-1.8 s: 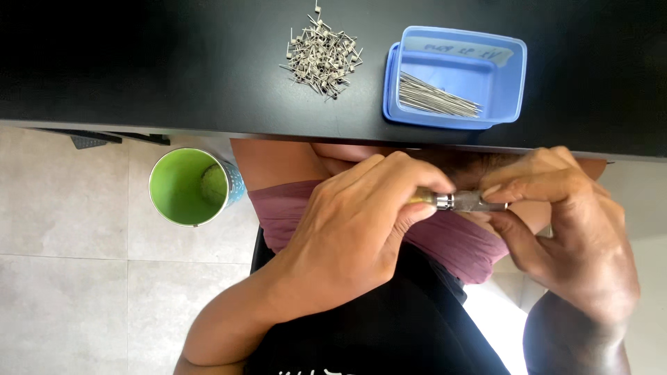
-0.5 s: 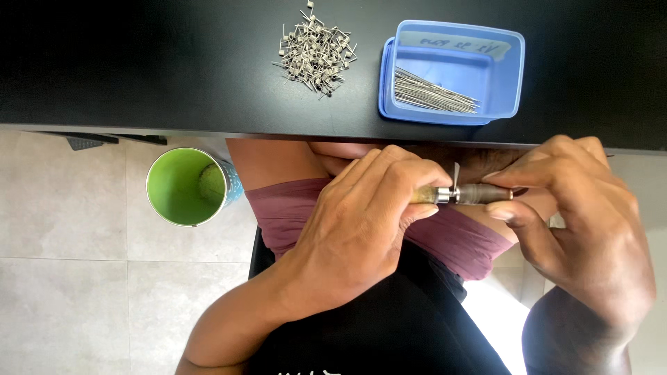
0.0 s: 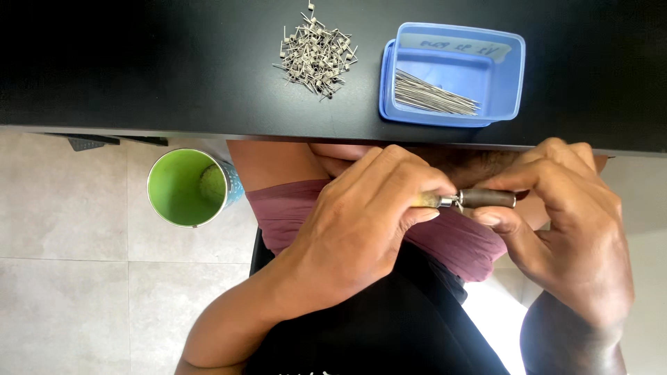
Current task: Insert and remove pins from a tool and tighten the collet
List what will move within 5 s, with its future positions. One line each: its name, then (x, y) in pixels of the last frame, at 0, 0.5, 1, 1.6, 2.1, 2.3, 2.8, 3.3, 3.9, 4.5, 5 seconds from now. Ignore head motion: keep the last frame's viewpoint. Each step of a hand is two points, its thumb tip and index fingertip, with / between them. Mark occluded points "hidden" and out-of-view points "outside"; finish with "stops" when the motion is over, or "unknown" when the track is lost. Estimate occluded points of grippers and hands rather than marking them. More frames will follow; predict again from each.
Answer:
yellow-handled mandrel tool: (428, 200) (364, 162) (314, 142) (406, 216) (409, 256) (412, 260) (408, 253) (405, 261) (420, 277) (418, 257) (399, 214)
dark metal winding sleeve: (488, 198) (524, 149) (535, 115) (549, 71) (531, 118) (524, 140) (501, 201) (507, 199) (514, 197) (541, 151) (505, 209)
thin metal wire pin: (460, 203) (399, 160) hidden hidden hidden hidden hidden hidden hidden hidden hidden
thin metal wire pin: hidden hidden hidden hidden (457, 268) (458, 273) (463, 235) (461, 260) (459, 289) (468, 216) (425, 163)
left hand: (430, 199)/(441, 191) (379, 136)/(348, 139) (316, 110)/(289, 127) (407, 231)/(421, 207) (432, 268)/(442, 261) (436, 281)/(442, 268) (433, 275)/(457, 268) (427, 275)/(431, 250) (438, 297)/(453, 284) (439, 273)/(462, 265) (417, 228)/(433, 211)
right hand: (477, 220)/(490, 195) (511, 176)/(543, 153) (455, 97)/(474, 92) (480, 118)/(486, 117) (488, 244)/(477, 249) (483, 250)/(472, 248) (463, 253)/(456, 243) (501, 278)/(495, 275) (483, 269)/(466, 263) (517, 233)/(516, 147) (501, 237)/(539, 196)

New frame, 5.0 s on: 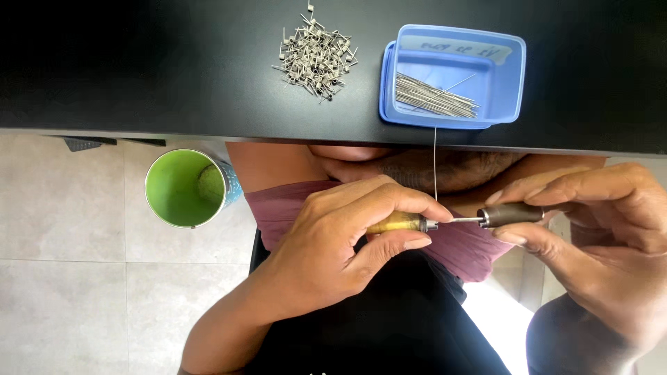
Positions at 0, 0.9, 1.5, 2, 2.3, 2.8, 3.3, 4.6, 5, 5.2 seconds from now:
yellow-handled mandrel tool: (409, 221) (425, 206) (410, 198) (403, 192) (411, 198) (434, 203) (320, 115) (398, 241) (409, 253) (413, 260)
dark metal winding sleeve: (513, 215) (482, 206) (486, 206) (485, 201) (492, 206) (496, 207) hidden hidden hidden hidden
thin metal wire pin: (435, 170) (472, 197) (453, 227) (451, 215) (466, 212) (470, 202) hidden hidden hidden hidden
thin metal wire pin: hidden hidden hidden hidden hidden hidden hidden (465, 250) (462, 236) (471, 229)
left hand: (428, 236)/(443, 218) (428, 208)/(442, 198) (415, 198)/(466, 195) (407, 196)/(462, 187) (423, 196)/(474, 196) (444, 212)/(440, 197) (329, 83)/(298, 91) (426, 252)/(435, 249) (433, 272)/(436, 256) (433, 282)/(442, 267)
right hand: (509, 243)/(548, 202) (486, 212)/(511, 199) (512, 206)/(507, 226) (471, 224)/(488, 184) (523, 208)/(514, 230) (496, 221)/(489, 213) (542, 114)/(509, 98) (488, 232)/(488, 236) (456, 246)/(469, 261) (453, 250)/(479, 271)

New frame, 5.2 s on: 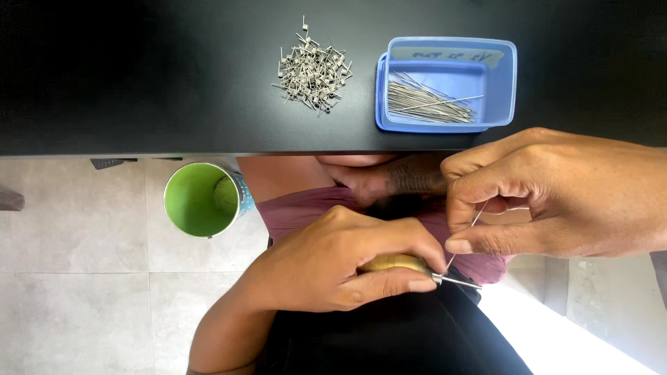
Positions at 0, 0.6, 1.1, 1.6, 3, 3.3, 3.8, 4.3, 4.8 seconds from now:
yellow-handled mandrel tool: (409, 265) (388, 214) (396, 218) (420, 210) (422, 202) (398, 198) (416, 195) (251, 106) (366, 209)
dark metal winding sleeve: hidden (505, 208) (471, 212) (473, 204) (487, 197) (483, 203) (486, 201) hidden hidden
thin metal wire pin: (465, 232) (409, 164) (421, 174) (463, 195) (456, 187) (450, 212) (455, 201) hidden hidden
left hand: (427, 286)/(437, 270) (404, 225)/(420, 210) (413, 230)/(427, 200) (409, 204)/(430, 196) (425, 199)/(432, 191) (417, 205)/(455, 188) (434, 212)/(406, 180) (250, 66)/(216, 103) (373, 187)/(354, 185)
right hand: (450, 253)/(477, 273) (503, 232)/(510, 185) (482, 223)/(506, 204) (464, 234)/(489, 181) (492, 213)/(503, 181) (496, 237)/(475, 181) (483, 218)/(474, 207) (478, 90)/(469, 83) (463, 109)/(472, 98)

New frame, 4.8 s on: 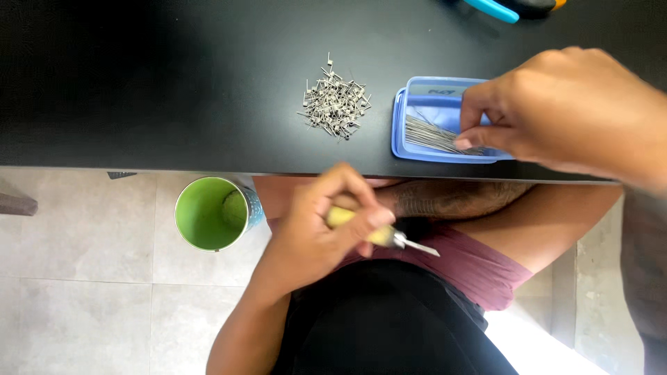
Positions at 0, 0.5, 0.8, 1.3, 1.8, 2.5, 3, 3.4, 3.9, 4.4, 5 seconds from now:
yellow-handled mandrel tool: (379, 234) (414, 265) (414, 273) (423, 286) (420, 272) (413, 280) (401, 254) (395, 241) (400, 240) (417, 235) (405, 228)
dark metal winding sleeve: hidden hidden hidden hidden (499, 224) (511, 191) (520, 170) (492, 234) (467, 239) (477, 231) (480, 232)
thin metal wire pin: hidden (466, 256) (467, 253) (471, 248) (456, 261) (462, 265) (428, 210) (415, 197) (433, 239) (446, 234) (449, 253)
left hand: (387, 215)/(369, 212) (424, 279)/(438, 264) (430, 285)/(435, 274) (434, 306)/(458, 294) (433, 291)/(442, 264) (430, 295)/(436, 290) (415, 265)/(432, 259) (410, 253)/(423, 239) (415, 253)/(424, 229) (414, 233)/(432, 226) (412, 228)/(456, 223)
right hand: (470, 144)/(478, 134) (490, 247)/(489, 248) (462, 267)/(465, 270) (456, 273)/(470, 288) (461, 257)/(460, 262) (456, 271)/(474, 291) (491, 211)/(497, 142) (491, 256)/(525, 224) (479, 255)/(493, 226) (485, 239)/(503, 224) (499, 239)/(497, 240)

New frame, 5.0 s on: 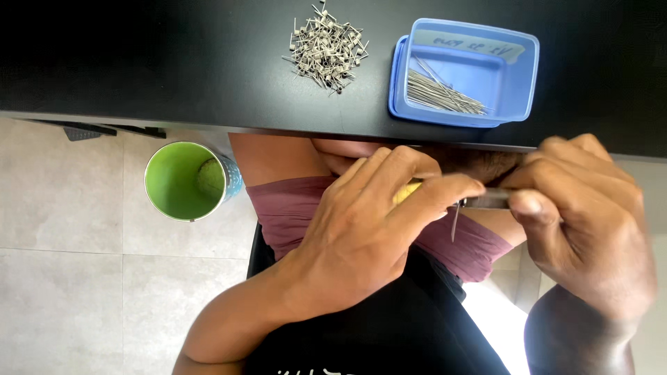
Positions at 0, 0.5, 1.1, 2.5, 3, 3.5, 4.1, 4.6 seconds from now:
yellow-handled mandrel tool: (409, 191) (408, 187) (402, 184) (377, 179) (426, 231) (410, 238) (419, 247) (426, 229)
dark metal winding sleeve: (490, 198) (489, 195) (487, 192) hidden (546, 47) hidden hidden (539, 120)
thin metal wire pin: (455, 220) (457, 209) (454, 202) hidden hidden hidden hidden hidden
thin metal wire pin: hidden hidden hidden hidden (478, 78) (462, 251) (465, 237) (475, 176)
left hand: (416, 191)/(470, 185) (408, 189)/(470, 180) (426, 191)/(462, 176) (384, 154)/(362, 152) (429, 247)/(442, 226) (437, 253)/(445, 245) (437, 262)/(444, 253) (443, 238)/(465, 233)
right hand: (517, 204)/(504, 208) (518, 196)/(512, 215) (484, 202)/(488, 149) (467, 98)/(480, 90) (486, 93)/(504, 86) (479, 236)/(475, 235) (459, 250)/(472, 261) (500, 198)/(498, 100)

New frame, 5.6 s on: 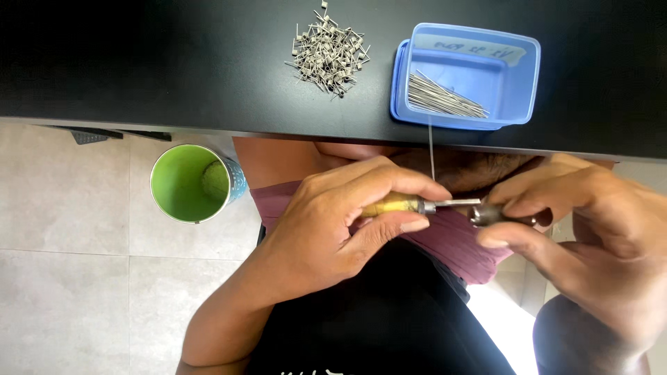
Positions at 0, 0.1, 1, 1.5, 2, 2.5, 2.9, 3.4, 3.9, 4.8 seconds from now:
yellow-handled mandrel tool: (406, 204) (406, 202) (418, 206) (434, 194) (433, 194) (446, 197) (440, 194) (439, 193) (377, 155) (410, 223)
dark metal winding sleeve: (511, 216) (508, 210) (486, 212) (484, 195) (491, 195) (492, 197) (495, 196) (498, 194) (530, 152) (539, 61)
thin metal wire pin: (430, 154) (432, 149) (441, 170) (455, 194) (458, 168) (460, 213) (466, 195) (468, 197) (408, 155) hidden
left hand: (425, 218)/(442, 195) (426, 216)/(442, 193) (435, 222)/(450, 192) (428, 191)/(448, 186) (432, 193)/(446, 177) (430, 189)/(471, 175) (441, 199)/(457, 178) (438, 197)/(457, 180) (390, 130)/(363, 136) (411, 209)/(412, 209)
right hand: (482, 247)/(521, 218) (476, 236)/(522, 210) (496, 227)/(518, 199) (477, 211)/(509, 186) (497, 219)/(504, 181) (521, 198)/(507, 210) (508, 209)/(502, 193) (486, 215)/(487, 197) (517, 168)/(539, 146) (482, 106)/(496, 105)

